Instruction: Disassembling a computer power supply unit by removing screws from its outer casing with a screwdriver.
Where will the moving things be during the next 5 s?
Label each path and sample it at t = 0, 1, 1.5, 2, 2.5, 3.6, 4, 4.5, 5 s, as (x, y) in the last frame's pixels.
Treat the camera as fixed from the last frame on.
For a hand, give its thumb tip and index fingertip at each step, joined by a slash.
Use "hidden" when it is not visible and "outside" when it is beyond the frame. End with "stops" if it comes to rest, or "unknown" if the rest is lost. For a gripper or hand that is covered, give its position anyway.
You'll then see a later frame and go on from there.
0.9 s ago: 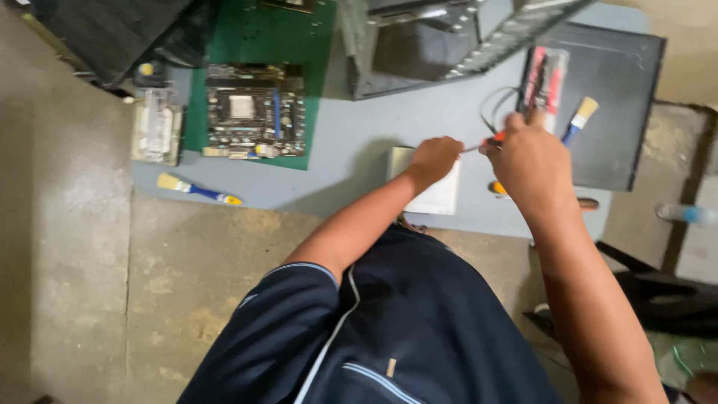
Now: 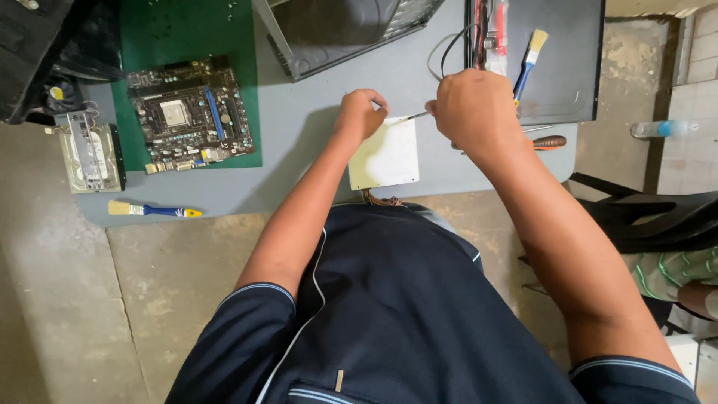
left hand: (383, 108)/(386, 111) (338, 127)/(352, 120) (306, 157)/(316, 141) (298, 163)/(304, 149) (298, 156)/(302, 145) (235, 27)/(228, 19) (238, 33)/(236, 38) (246, 70)/(243, 64) (231, 66)/(238, 73)
right hand: (432, 102)/(459, 108) (467, 116)/(461, 92) (468, 110)/(465, 85) (441, 116)/(464, 97) (442, 114)/(460, 111) (439, 135)/(461, 119) (451, 120)/(446, 107) (434, 110)/(449, 123) (450, 109)/(457, 100)

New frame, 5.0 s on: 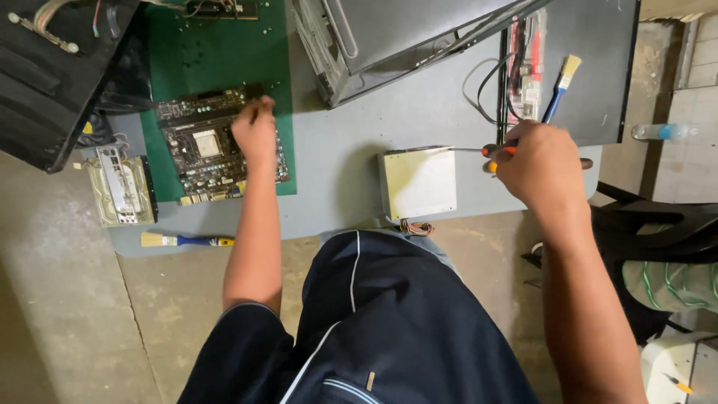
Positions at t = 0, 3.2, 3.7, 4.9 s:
screwdriver with orange-red and black handle: (486, 150) (491, 148) (488, 158) (501, 229)
left hand: (267, 98)/(273, 104) outside (414, 332)/(423, 308) (393, 214)/(386, 211)
right hand: (504, 155)/(509, 145) (484, 159)/(519, 126) (499, 160)/(513, 152) (519, 244)/(517, 233)

